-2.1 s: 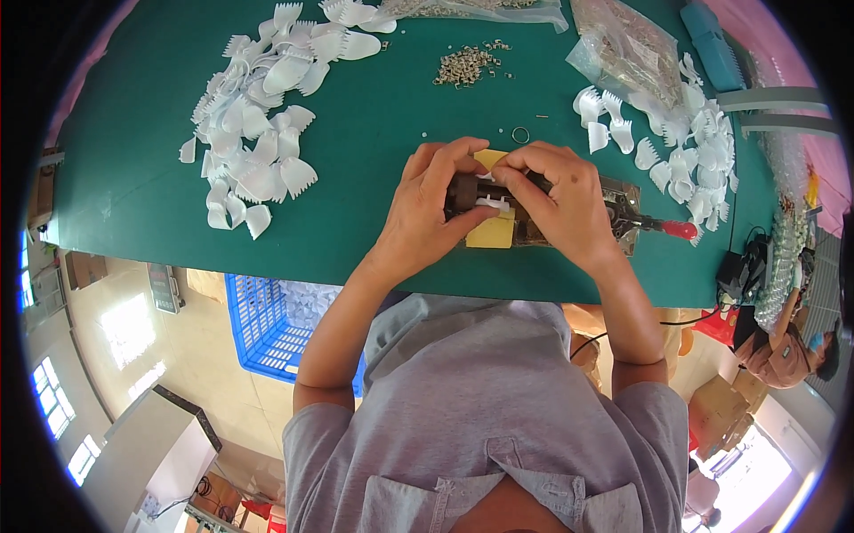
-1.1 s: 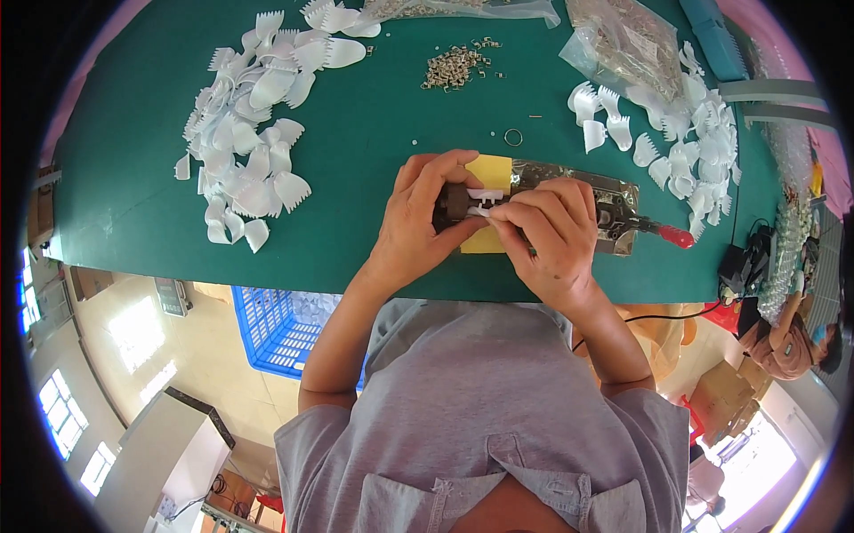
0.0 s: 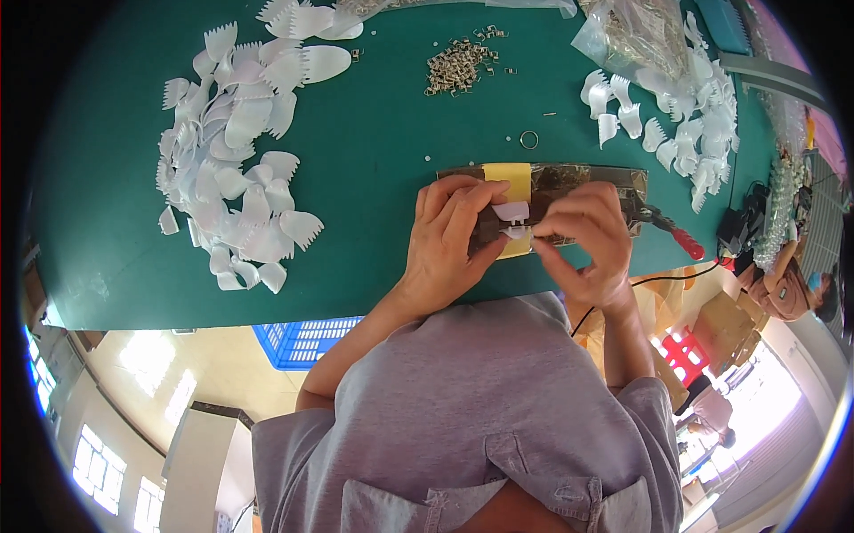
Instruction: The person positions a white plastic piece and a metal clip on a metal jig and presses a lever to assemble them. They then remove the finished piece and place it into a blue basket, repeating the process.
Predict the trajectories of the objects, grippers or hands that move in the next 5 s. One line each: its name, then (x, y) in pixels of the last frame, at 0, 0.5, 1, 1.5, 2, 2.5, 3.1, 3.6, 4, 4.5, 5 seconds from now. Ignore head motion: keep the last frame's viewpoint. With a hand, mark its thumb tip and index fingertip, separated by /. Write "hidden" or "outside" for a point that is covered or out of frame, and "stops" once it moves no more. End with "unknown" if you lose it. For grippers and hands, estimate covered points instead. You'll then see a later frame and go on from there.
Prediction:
red-handled jig lever: (687, 244) (687, 244) (687, 244) (687, 244) (687, 244) (687, 244) (687, 244) (687, 244) (687, 219) (668, 213) (668, 213)
white toothed plastic clip half: (516, 233) (496, 224) (492, 220) (504, 223) stops
white toothed plastic clip half: (511, 211) (500, 202) (501, 205) (555, 147) (509, 191) (494, 204) (501, 204) stops
left hand: (494, 235)/(504, 183) (485, 224)/(489, 172) (482, 222)/(478, 171) (492, 221)/(478, 157) (491, 220)/(477, 151) (491, 222)/(489, 161) (491, 219)/(494, 165) (488, 227)/(499, 189) (488, 225)/(495, 203) stops
right hand: (534, 239)/(539, 225) (519, 235)/(516, 221) (529, 217)/(536, 217) (593, 141)/(572, 126) (530, 191)/(529, 186) (511, 204)/(511, 199) (530, 220)/(532, 206) (645, 263)/(670, 271) (701, 215)/(720, 206) (512, 236)/(515, 225) (577, 121)/(577, 114)

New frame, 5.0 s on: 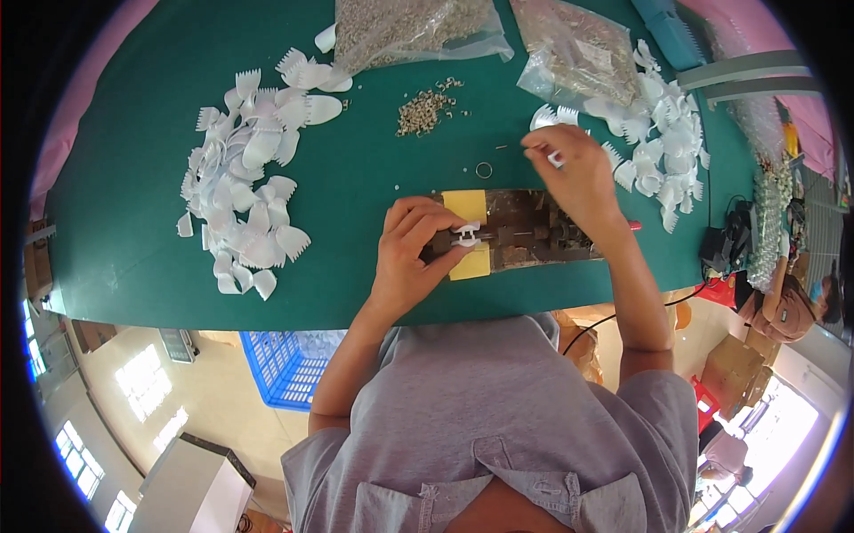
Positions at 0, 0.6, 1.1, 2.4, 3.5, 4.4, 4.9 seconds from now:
white toothed plastic clip half: (467, 228) (471, 223) (471, 224) (471, 223) (466, 228) (466, 224) (463, 211)
left hand: (460, 246)/(458, 225) (462, 243)/(459, 221) (463, 242)/(460, 220) (463, 242)/(458, 221) (467, 247)/(461, 222) (475, 239)/(459, 218) (479, 241)/(451, 207)
right hand: (532, 151)/(532, 144) (501, 211)/(496, 202) (496, 235)/(497, 224) (491, 219)/(488, 208) (477, 235)/(476, 227) (477, 223)/(484, 217) (476, 208)/(472, 203)

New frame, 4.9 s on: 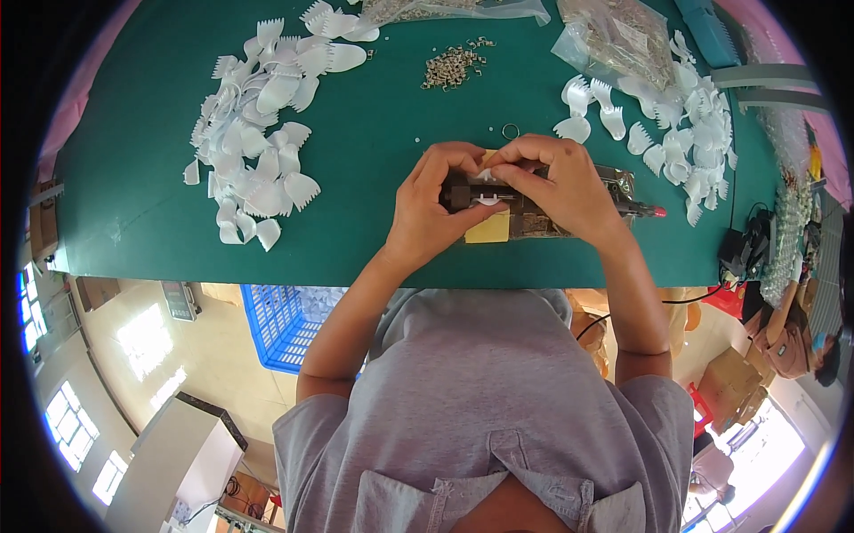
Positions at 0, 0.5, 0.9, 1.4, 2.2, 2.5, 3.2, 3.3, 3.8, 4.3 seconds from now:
red-handled jig lever: (657, 212) (657, 212) (657, 212) (657, 212) (657, 212) (657, 212) (661, 213) (660, 213) (697, 224) (680, 219)
white toothed plastic clip half: (484, 173) (490, 178) (481, 187) (488, 188) (487, 191) (487, 191) (490, 191) (488, 191) (487, 191) (475, 189)
left hand: (498, 208)/(471, 168) (493, 205)/(473, 145) (497, 209)/(474, 151) (492, 208)/(473, 153) (491, 209)/(483, 188) (491, 210)/(483, 189) (492, 206)/(487, 187) (490, 207)/(485, 189) (488, 203)/(485, 187) (473, 218)/(459, 195)
right hand: (498, 172)/(494, 166) (508, 176)/(516, 175) (498, 184)/(505, 185) (508, 162)/(499, 156) (495, 200)/(499, 195) (502, 194)/(504, 193) (672, 186)/(674, 180) (680, 201)/(668, 196) (727, 199)/(699, 191) (725, 183)/(700, 188)

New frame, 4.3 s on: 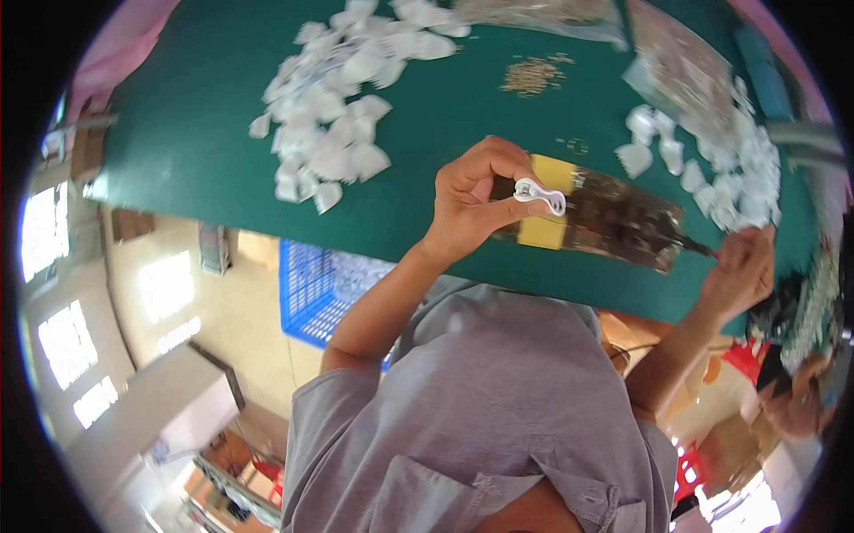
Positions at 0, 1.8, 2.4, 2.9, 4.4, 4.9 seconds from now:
red-handled jig lever: (721, 257) (699, 248) stops
white toothed plastic clip half: (634, 159) hidden (554, 192) (541, 194) (550, 195) (547, 198)
white toothed plastic clip half: (370, 161) hidden (547, 206) stops
left hand: (532, 218)/(524, 193) (539, 227)/(556, 214) (537, 210)/(548, 166) (535, 211)/(549, 162) (538, 213)/(543, 191) (536, 216)/(537, 195)
right hand: (766, 229)/(742, 231) (565, 200)/(561, 186) (582, 205)/(586, 192) (559, 205)/(556, 196) (629, 170)/(633, 164) (626, 124)/(626, 119)

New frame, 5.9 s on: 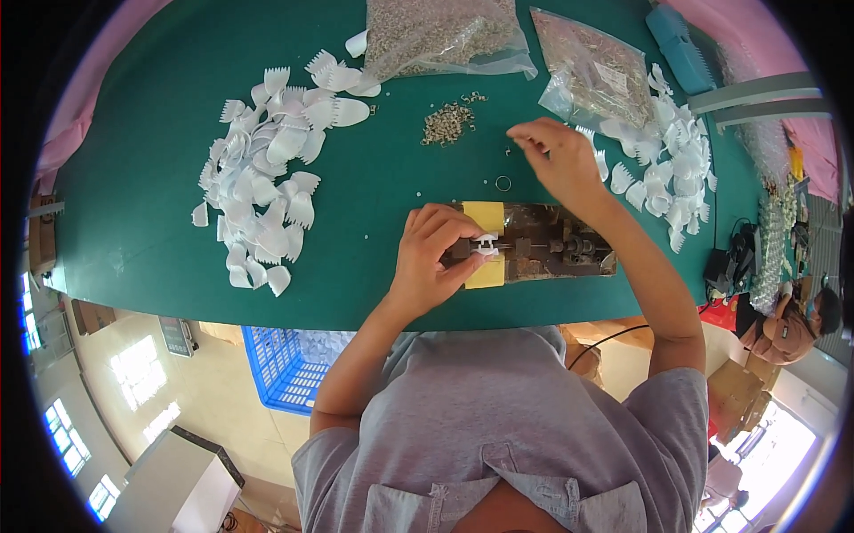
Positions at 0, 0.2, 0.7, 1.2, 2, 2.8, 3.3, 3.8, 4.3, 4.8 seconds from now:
small metal spring clip: (508, 151) (504, 150) (481, 243) stops
right hand: (521, 143)/(513, 132) (514, 152)/(508, 142) (491, 241)/(495, 235) (494, 242)/(495, 237) (496, 243)/(498, 240) (496, 249)/(496, 245) (493, 244)/(495, 240) (498, 237)/(500, 226) (493, 246)/(487, 237) (494, 250)/(486, 242)

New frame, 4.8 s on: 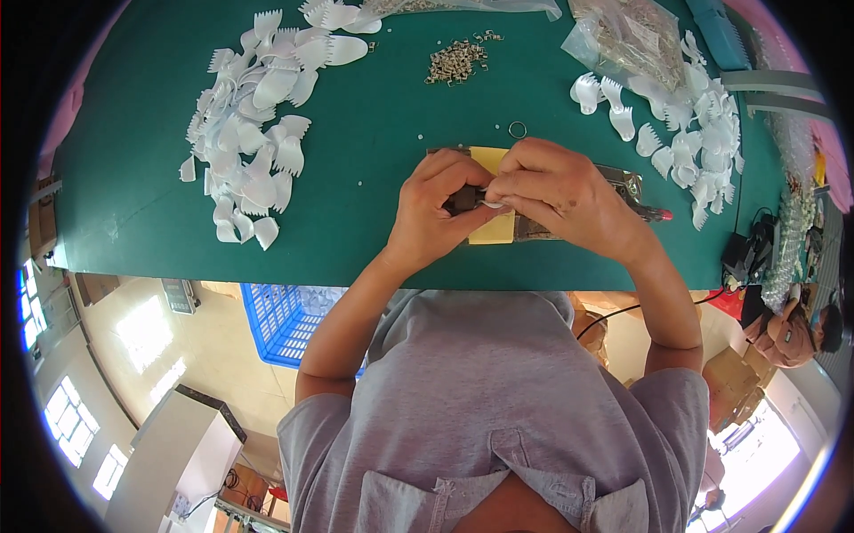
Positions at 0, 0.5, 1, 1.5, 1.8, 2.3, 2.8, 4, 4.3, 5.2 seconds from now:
right hand: (504, 204)/(494, 193) (515, 189)/(516, 184) (513, 194)/(515, 187) (520, 64)/(515, 56) (516, 51)/(515, 47) (626, 97)/(627, 92) (600, 70)/(603, 68) (519, 206)/(515, 186) (539, 196)/(545, 177) (555, 213)/(558, 200)

